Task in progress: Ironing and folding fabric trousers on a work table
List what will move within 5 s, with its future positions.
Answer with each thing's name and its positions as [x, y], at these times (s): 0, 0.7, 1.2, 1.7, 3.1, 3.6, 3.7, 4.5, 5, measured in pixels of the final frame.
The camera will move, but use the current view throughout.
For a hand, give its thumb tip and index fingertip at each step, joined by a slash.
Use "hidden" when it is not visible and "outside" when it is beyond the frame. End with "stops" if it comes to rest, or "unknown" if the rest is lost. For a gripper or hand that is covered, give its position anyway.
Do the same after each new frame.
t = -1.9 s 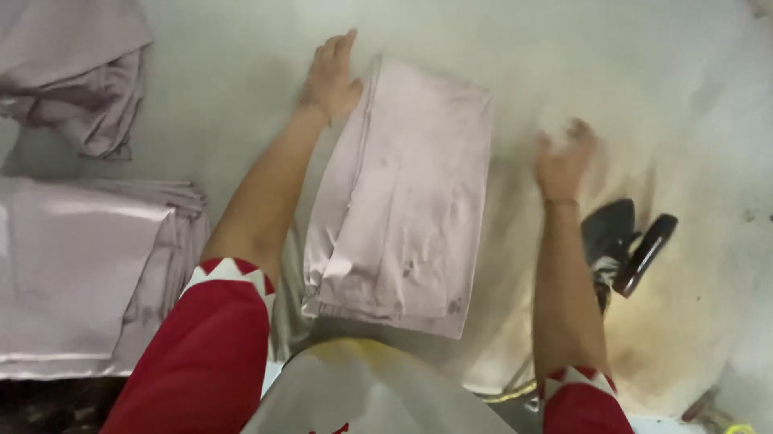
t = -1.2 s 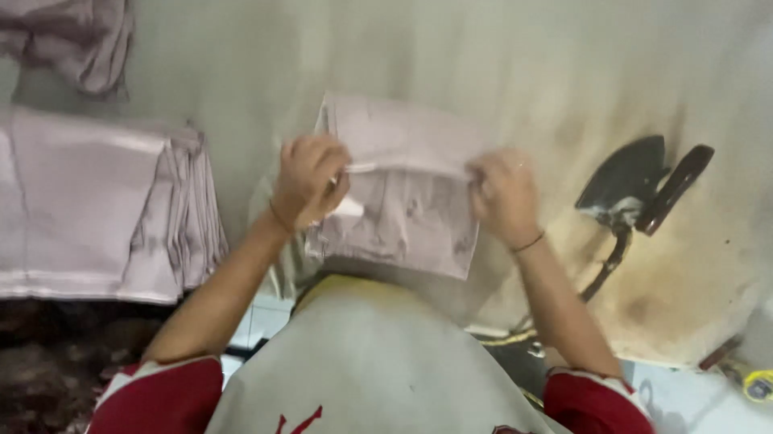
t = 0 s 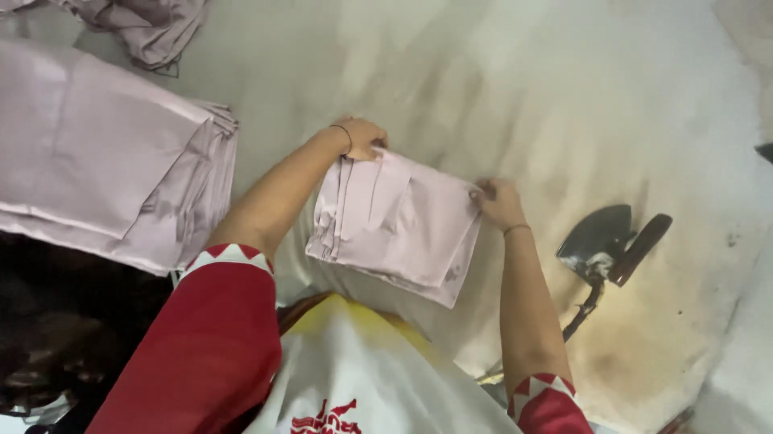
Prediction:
mauve trousers: [396, 224] [397, 220] [404, 205] [328, 266] [73, 129] stops
mauve trousers: hidden hidden hidden hidden outside outside outside [384, 222] [420, 297]
left hand: [380, 156]/[383, 146] [346, 155]/[333, 139] [344, 242]/[332, 229] [234, 256]/[221, 261] outside outside outside [322, 257]/[326, 248] [473, 257]/[485, 227]
right hand: [477, 192]/[476, 178] [495, 209]/[498, 199] [429, 269]/[450, 264] [379, 269]/[388, 268] [348, 202]/[347, 221] [343, 180]/[345, 189] [349, 178]/[349, 185] [386, 285]/[392, 280] [434, 382]/[444, 378]

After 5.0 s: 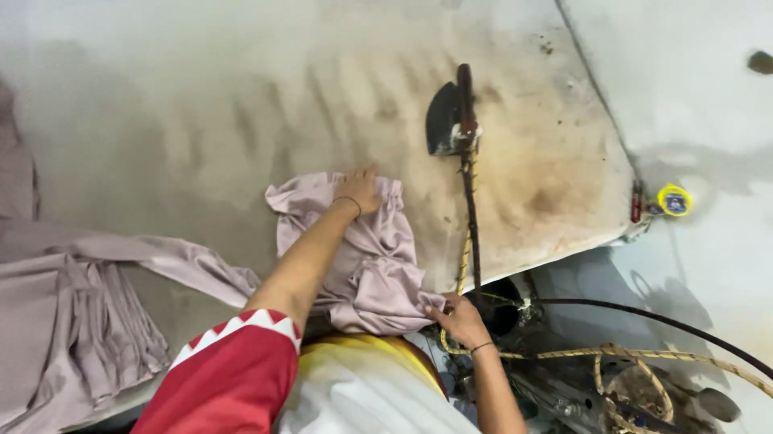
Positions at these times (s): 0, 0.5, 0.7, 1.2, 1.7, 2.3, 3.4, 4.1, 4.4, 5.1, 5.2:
mauve trousers: [362, 256] [346, 274] [377, 340] [342, 399] outside outside outside outside outside outside outside
left hand: [383, 197]/[375, 170] [410, 282]/[407, 264] [394, 293]/[400, 241] [374, 430]/[364, 419] outside/[328, 423] outside outside outside outside outside outside
right hand: [427, 310]/[439, 303] [407, 255]/[411, 229] [419, 290]/[414, 247] outside [497, 429]/[480, 393] outside outside outside outside outside outside

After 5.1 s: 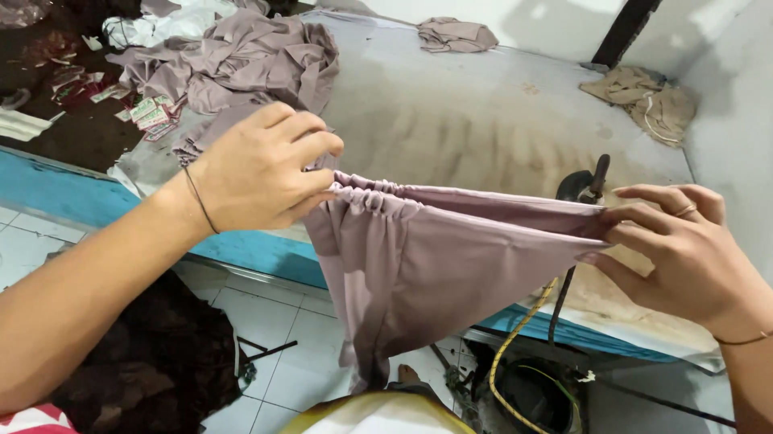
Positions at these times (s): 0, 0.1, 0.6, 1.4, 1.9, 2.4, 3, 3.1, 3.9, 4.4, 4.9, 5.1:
black steam iron: [582, 186] [582, 186] [582, 186] [582, 186] [582, 186] [582, 186] [582, 186] [582, 186] [581, 186] [466, 218] [457, 215] [447, 202]
mauve trousers: [435, 259] [433, 256] [433, 237] [428, 309] [497, 76] outside [451, 154] [452, 162] [448, 171] [448, 159] [443, 150] [441, 141]
left hand: [338, 189]/[312, 180] [328, 196]/[320, 190] [296, 170]/[329, 168] [287, 266]/[291, 282] [405, 40]/[404, 45] outside [388, 218]/[391, 205] [389, 219]/[396, 210] [391, 223]/[384, 216] [396, 221]/[392, 214] [388, 218]/[389, 209] [370, 217]/[366, 212]
right hand: [595, 253]/[608, 240] [600, 237]/[612, 238] [601, 233]/[614, 212] [670, 352]/[685, 352] [631, 21]/[641, 23] outside [503, 230]/[501, 222] [504, 242]/[500, 236] [594, 175]/[598, 183] [479, 218]/[479, 211] [459, 209]/[463, 190] [442, 197]/[455, 175]

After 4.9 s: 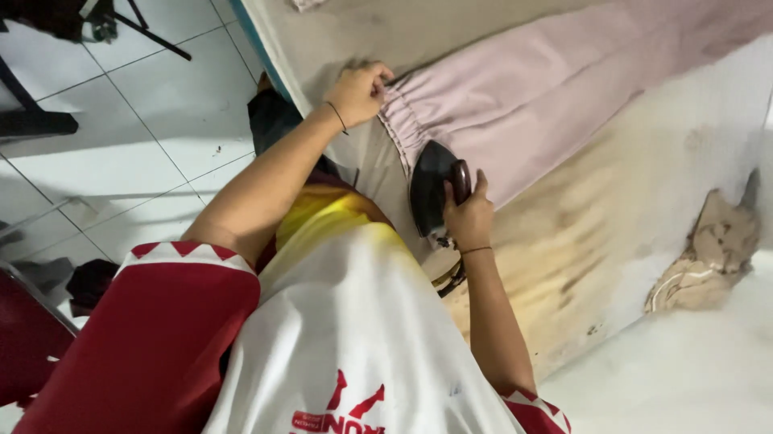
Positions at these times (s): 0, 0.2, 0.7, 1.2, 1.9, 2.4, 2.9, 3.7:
black steam iron: [438, 189] [444, 177] [395, 103] [467, 177] [554, 146] [574, 68] [489, 75] [506, 283]
mauve trousers: [531, 102] [546, 89] stops
left hand: [378, 91]/[393, 83] [359, 67]/[363, 52] [281, 65]/[286, 53] [382, 83]/[385, 62] [379, 107]/[377, 73] [386, 96]/[390, 65] [379, 101]/[386, 64] [384, 95]/[375, 79]
right hand: [449, 184]/[480, 170] [447, 167]/[496, 154] [389, 119]/[434, 79] [480, 179]/[501, 182] [589, 134]/[586, 148] [620, 37]/[621, 61] [514, 57]/[523, 79] [535, 287]/[570, 313]

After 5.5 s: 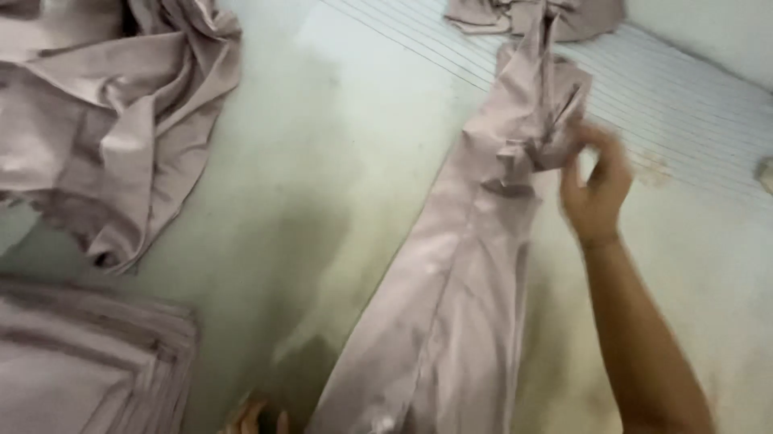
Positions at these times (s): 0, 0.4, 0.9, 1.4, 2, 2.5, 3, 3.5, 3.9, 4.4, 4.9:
black steam iron: hidden outside outside outside outside outside outside outside [515, 366] [479, 285] [413, 289]
mauve trousers: [459, 271] [423, 370] [434, 367] [430, 376] [425, 406] [418, 400] [416, 369] stops
left hand: [285, 414]/[264, 401] outside/[339, 383] [409, 379]/[406, 371] [374, 396]/[370, 398] [332, 430]/[334, 426] outside outside outside outside outside outside
right hand: [580, 148]/[574, 132] [477, 425]/[473, 394] [514, 395]/[516, 381] [509, 428]/[513, 406] outside outside outside outside [540, 366]/[548, 382] [475, 269]/[508, 278] [414, 256]/[443, 270]

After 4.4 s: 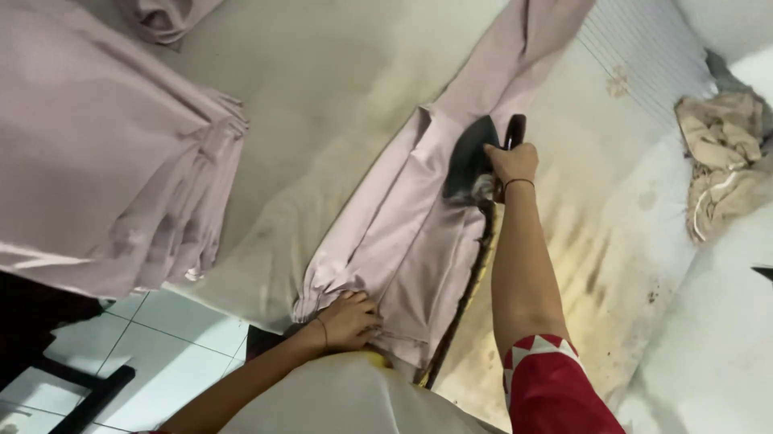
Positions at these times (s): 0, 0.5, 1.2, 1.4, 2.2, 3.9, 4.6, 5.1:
black steam iron: [481, 162] [432, 152] [397, 268] [373, 293] [409, 310] [531, 332] stops
mauve trousers: [411, 217] [411, 217] [411, 217] [411, 217] [411, 217] [431, 201] [416, 210] [414, 248]
left hand: [377, 334]/[384, 325] [365, 340]/[366, 334] [287, 326]/[292, 310] [287, 332]/[293, 317] [238, 342]/[237, 331] [327, 197]/[309, 186] [393, 266]/[386, 219] [446, 175]/[458, 159]
right hand: [484, 145]/[506, 158] [442, 122]/[458, 141] [389, 277]/[421, 274] [366, 306]/[391, 301] [400, 362]/[432, 313] [583, 41]/[594, 22] [408, 282]/[446, 231] [579, 247]/[581, 231]

